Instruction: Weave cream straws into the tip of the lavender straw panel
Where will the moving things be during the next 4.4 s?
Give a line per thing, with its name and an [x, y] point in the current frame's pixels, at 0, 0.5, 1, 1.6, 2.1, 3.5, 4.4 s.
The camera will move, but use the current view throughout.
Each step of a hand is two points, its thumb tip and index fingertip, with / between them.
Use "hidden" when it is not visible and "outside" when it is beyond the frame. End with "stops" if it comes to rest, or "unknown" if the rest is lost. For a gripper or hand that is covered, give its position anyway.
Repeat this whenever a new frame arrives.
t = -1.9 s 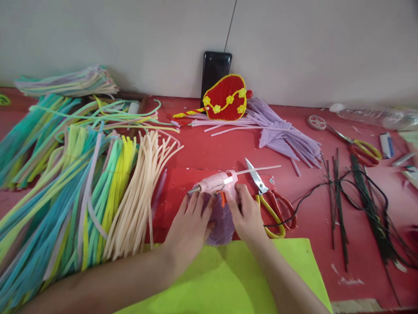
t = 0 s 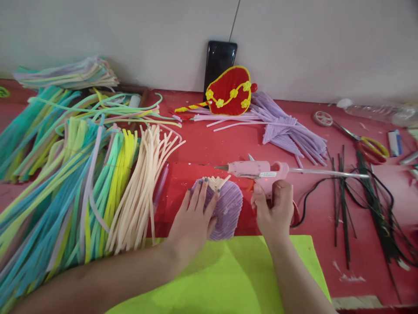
pink hot glue gun: [260, 172] [258, 170] [262, 171] [256, 176] [243, 179] [245, 182] [251, 185]
short V-shaped cream straw: [220, 184] [220, 184] [212, 183] [201, 176] stops
left hand: [216, 215]/[216, 193] [216, 214]/[218, 194] [217, 212]/[215, 191] [212, 213]/[207, 188] [213, 217]/[209, 194] stops
right hand: [255, 190]/[264, 186] [241, 186]/[258, 184] [243, 186]/[264, 185] [246, 191]/[261, 185] [239, 193]/[247, 191] [242, 197]/[247, 198] [249, 201]/[256, 198]

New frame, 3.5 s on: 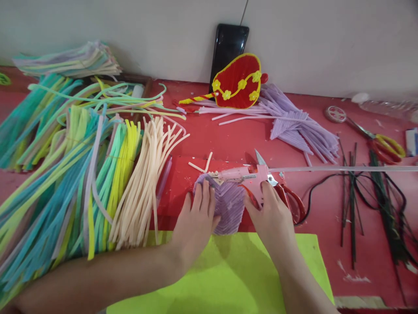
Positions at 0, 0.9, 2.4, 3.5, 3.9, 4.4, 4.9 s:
pink hot glue gun: [251, 178] [257, 181] [269, 181] [299, 168] [302, 169] [296, 169] [294, 170]
short V-shaped cream straw: [205, 170] [205, 170] [205, 170] [205, 170] [205, 170] [207, 169] [222, 175]
left hand: [216, 212]/[212, 188] [218, 213]/[213, 189] [218, 213]/[213, 189] [214, 208]/[212, 187] [190, 212]/[204, 201] [191, 164]/[194, 167] [202, 169]/[207, 170]
right hand: [247, 193]/[252, 194] [254, 197]/[261, 194] [264, 199]/[273, 192] [279, 183]/[299, 194] [285, 176]/[296, 179] [296, 172]/[300, 175] [308, 176]/[302, 170]

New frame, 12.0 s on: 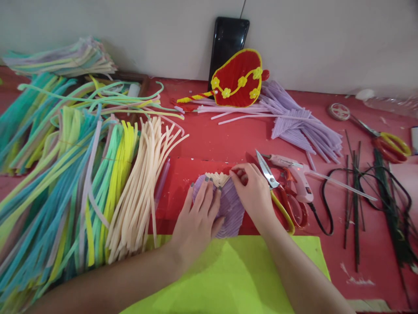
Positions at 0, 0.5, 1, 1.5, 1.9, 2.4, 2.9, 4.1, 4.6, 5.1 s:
right hand: [233, 173]/[232, 173] [233, 172]/[233, 173] [233, 172]/[233, 173] [233, 172]/[233, 174] [237, 170]/[235, 171] [240, 177]/[231, 176] [236, 176]/[231, 179] [235, 171]/[236, 178] [235, 172]/[237, 180] [239, 189]/[226, 179]

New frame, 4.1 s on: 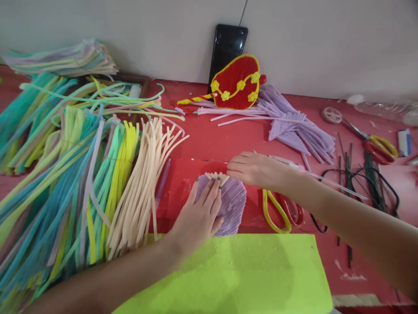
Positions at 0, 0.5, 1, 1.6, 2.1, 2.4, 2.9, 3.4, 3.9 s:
left hand: [223, 214]/[221, 190] [224, 214]/[221, 191] [224, 215]/[220, 189] [221, 218]/[215, 188] [220, 220]/[214, 186] stops
right hand: [235, 171]/[235, 178] [234, 172]/[236, 179] [238, 188]/[226, 178] [230, 209]/[216, 191] [229, 208]/[216, 190] [228, 207]/[216, 190] [227, 206]/[216, 186] stops

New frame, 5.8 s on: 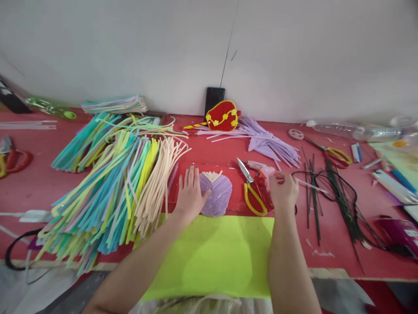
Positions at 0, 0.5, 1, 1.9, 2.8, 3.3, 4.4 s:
long cream straw: hidden hidden hidden [173, 162] [166, 189] [192, 167] [239, 173]
left hand: [206, 187]/[197, 169] [206, 191]/[197, 173] [206, 191]/[198, 173] [182, 175]/[183, 170] [164, 164]/[164, 161] [191, 174]/[192, 170] [176, 168]/[176, 171]
right hand: [273, 175]/[275, 173] [269, 175]/[271, 177] [268, 173]/[269, 175] [221, 184]/[217, 183] [219, 185]/[217, 185] [220, 185]/[214, 182] [260, 170]/[249, 175]

